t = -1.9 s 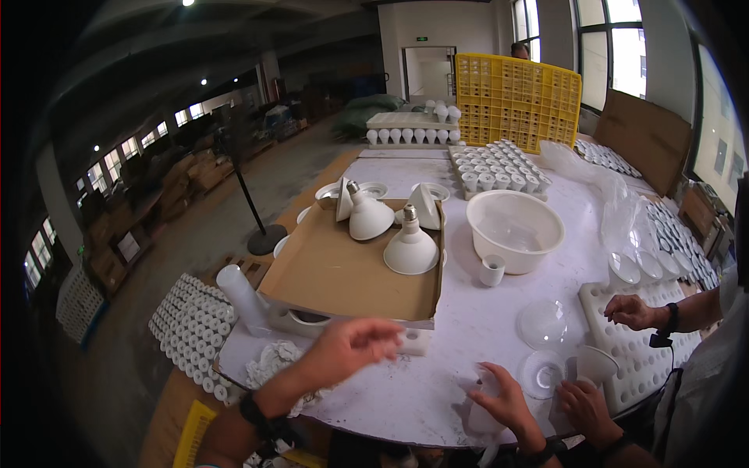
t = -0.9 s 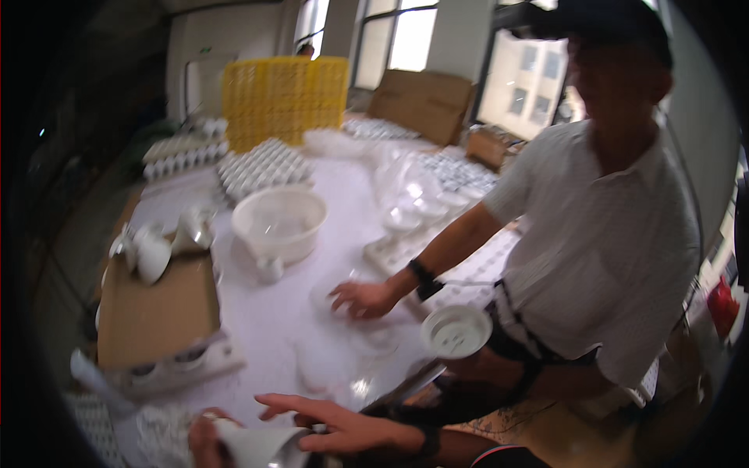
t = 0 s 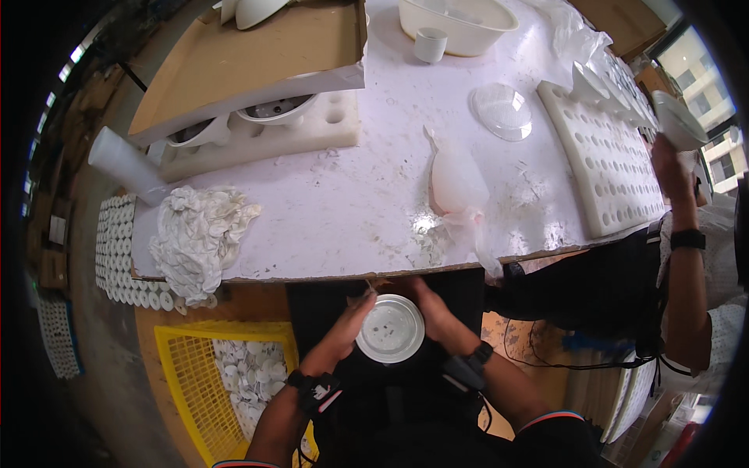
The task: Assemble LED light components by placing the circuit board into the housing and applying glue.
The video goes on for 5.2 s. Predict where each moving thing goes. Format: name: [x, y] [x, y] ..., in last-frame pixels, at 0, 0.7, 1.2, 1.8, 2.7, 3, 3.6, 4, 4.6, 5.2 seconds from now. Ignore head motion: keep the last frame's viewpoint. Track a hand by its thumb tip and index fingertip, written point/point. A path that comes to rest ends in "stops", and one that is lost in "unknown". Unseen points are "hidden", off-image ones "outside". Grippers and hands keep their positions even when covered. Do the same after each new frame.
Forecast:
white LED lamp housing: [390, 328] [388, 324] [387, 321] [385, 313] [384, 308] [407, 327] [396, 331] [405, 326] [396, 329] [400, 357]
clear round lens cover: [501, 111] [501, 111] [501, 111] [501, 111] [501, 111] [501, 111] [501, 111] [501, 111] [511, 104] [426, 353]
left hand: [368, 293]/[385, 298] [369, 280]/[392, 291] [359, 285]/[383, 293] [366, 277]/[390, 283] [362, 279]/[386, 282] [378, 333]/[394, 314] [394, 355]/[391, 317] [389, 349]/[387, 319] [396, 350]/[390, 314] [397, 364]/[384, 335]
right hand: [413, 273]/[392, 278] [398, 288]/[385, 292] [422, 274]/[400, 274] [400, 278]/[384, 280] [404, 281]/[385, 279] [411, 288]/[390, 297] [503, 317]/[488, 326] [490, 131]/[508, 91] [527, 114]/[544, 89] [428, 416]/[423, 312]

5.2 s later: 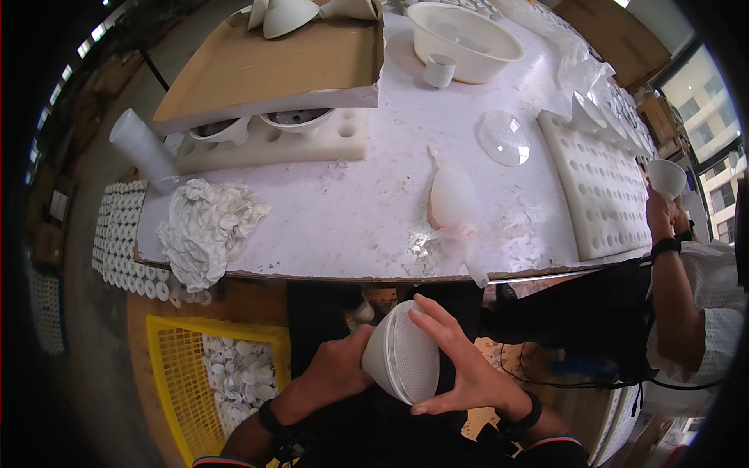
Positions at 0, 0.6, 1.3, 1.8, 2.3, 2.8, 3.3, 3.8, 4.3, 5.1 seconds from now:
white LED lamp housing: [390, 355] [412, 374] [392, 362] [384, 354] [390, 359] [370, 322] [360, 321] [354, 316] [335, 307] [346, 227]
clear round lens cover: [414, 352] [439, 373] [405, 350] [400, 340] [409, 348] [384, 305] [373, 303] [366, 302] [340, 286] [356, 210]
left hand: [386, 366]/[376, 337] [399, 385]/[393, 354] [381, 402]/[388, 403] [386, 381]/[380, 348] [387, 386]/[363, 318] [380, 360]/[375, 343] [372, 358]/[343, 297] [366, 349]/[334, 287] [323, 333]/[352, 323] [360, 262]/[346, 236]
right hand: [413, 414]/[415, 312] [439, 376]/[409, 301] [380, 312]/[352, 308] [387, 308]/[358, 298] [398, 306]/[374, 284] [388, 287]/[363, 285] [401, 320]/[368, 282] [396, 333]/[373, 283] [392, 311]/[375, 285] [403, 285]/[390, 274]

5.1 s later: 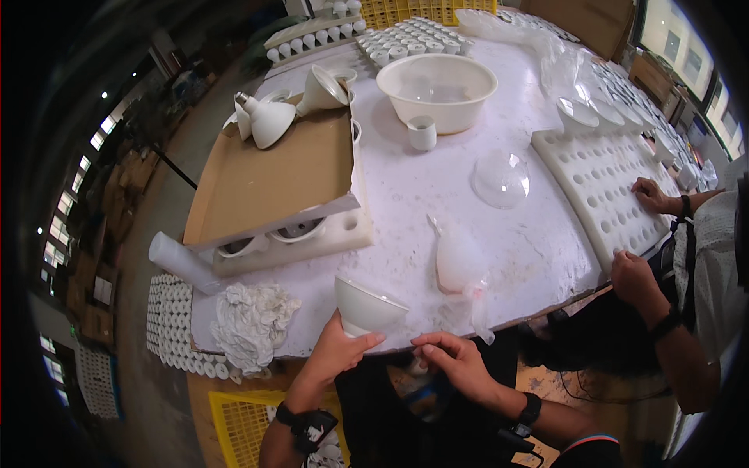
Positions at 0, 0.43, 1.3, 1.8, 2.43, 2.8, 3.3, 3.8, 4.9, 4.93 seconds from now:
white LED lamp housing: [366, 309] [362, 317] [366, 317] [351, 318] [377, 361] [399, 364] [369, 365] [378, 376] [422, 429] [422, 429]
clear round lens cover: [373, 291] [399, 336] [373, 281] [456, 263] [560, 235] [560, 235] [560, 235] [560, 235] hidden hidden
translucent glue piping bag: [460, 262] [460, 262] [460, 262] [460, 262] [460, 262] [460, 268] [444, 277] [453, 294] [449, 373] [449, 373]
left hand: [382, 337]/[369, 316] [373, 345]/[365, 322] [379, 350]/[363, 307] [379, 346]/[366, 321] [352, 389]/[374, 366] [374, 397]/[381, 362] [339, 377]/[370, 359] [346, 369]/[369, 355] [373, 403]/[402, 415] [373, 403]/[401, 416]
right hand: [426, 349]/[414, 342] [429, 337]/[421, 319] [400, 298]/[416, 260] [400, 272]/[407, 266] [487, 247]/[502, 236] [451, 257]/[462, 240] [437, 287]/[444, 264] [445, 308]/[443, 279] [441, 388]/[423, 368] [441, 388]/[423, 368]

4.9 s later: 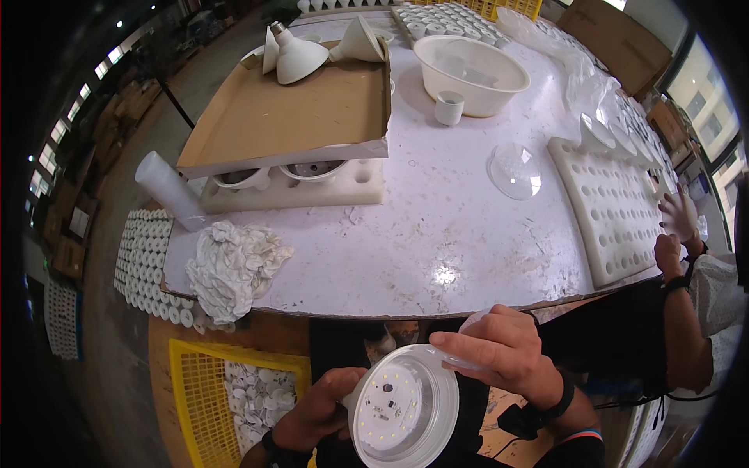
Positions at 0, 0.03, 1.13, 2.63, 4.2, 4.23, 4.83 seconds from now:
white LED lamp housing: [403, 407] [403, 407] [383, 396] [383, 379] [372, 388] [373, 389] [367, 386]
translucent glue piping bag: [473, 343] [473, 343] [478, 328] [476, 326] [485, 319] [485, 319] [485, 329]
left hand: [356, 371]/[382, 389] [356, 372]/[381, 390] [343, 366]/[381, 362] [345, 335]/[392, 326] [344, 334]/[384, 338] stops
right hand: [443, 363]/[437, 336] [443, 363]/[437, 337] [451, 353]/[439, 334] [442, 347]/[444, 316] [452, 351]/[440, 332] [453, 351]/[440, 332] [455, 354]/[460, 318]

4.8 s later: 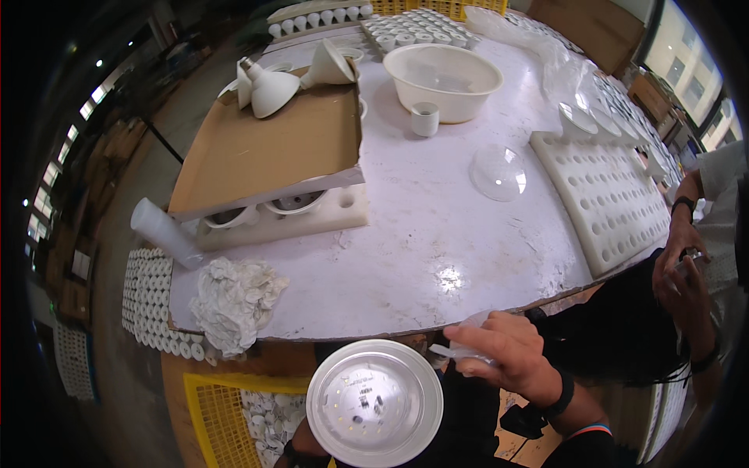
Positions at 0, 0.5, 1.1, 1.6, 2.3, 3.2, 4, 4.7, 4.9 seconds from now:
white LED lamp housing: [374, 402] [386, 395] [397, 409] [388, 399] hidden hidden [385, 389] [388, 409] [392, 410]
translucent glue piping bag: [474, 340] [467, 338] [463, 332] [475, 327] [479, 327] [458, 252] [467, 353] [461, 362] [460, 361]
left hand: [348, 353]/[385, 350] [348, 362]/[384, 358] [356, 371]/[390, 366] [356, 363]/[391, 350] unknown
right hand: [450, 366]/[449, 332] [436, 360]/[433, 334] [433, 361]/[422, 340] [440, 355]/[432, 339] [446, 355]/[440, 343] [437, 263]/[470, 206] [445, 361]/[443, 326] [433, 370]/[425, 341] [433, 369]/[423, 341]

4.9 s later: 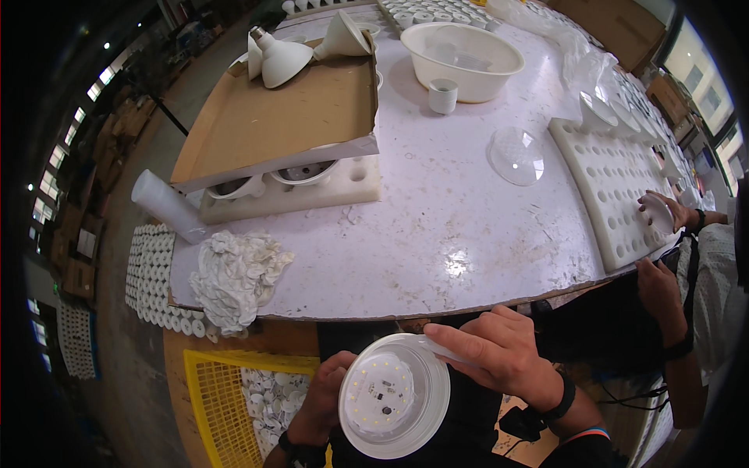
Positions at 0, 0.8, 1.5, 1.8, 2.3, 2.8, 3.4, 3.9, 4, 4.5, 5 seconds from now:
white LED lamp housing: [393, 395] [386, 396] [376, 394] [367, 391] [360, 382] [361, 381] [338, 358] [361, 361] [365, 364] [380, 381] [390, 386]
translucent glue piping bag: [470, 350] [494, 332] [498, 326] [506, 324] [520, 325] [519, 329] [499, 338] [474, 336] [470, 337] [461, 345] [482, 318]
left hand: [350, 361]/[365, 367] [338, 364]/[360, 361] [323, 342]/[370, 335] [344, 316]/[388, 309] [349, 330]/[388, 325] [357, 328]/[393, 331] [347, 319]/[378, 321] [337, 337]/[361, 340] [340, 342]/[361, 344] [349, 362]/[363, 365] [358, 356]/[363, 352]
right hand: [441, 357]/[434, 327] [454, 353]/[442, 336] [461, 352]/[450, 339] [460, 360]/[452, 341] [461, 355]/[458, 349] [461, 368]/[466, 360] [480, 334]/[482, 301] [462, 338]/[455, 312] [454, 334]/[450, 309] [437, 349]/[434, 323] [445, 344]/[435, 323]

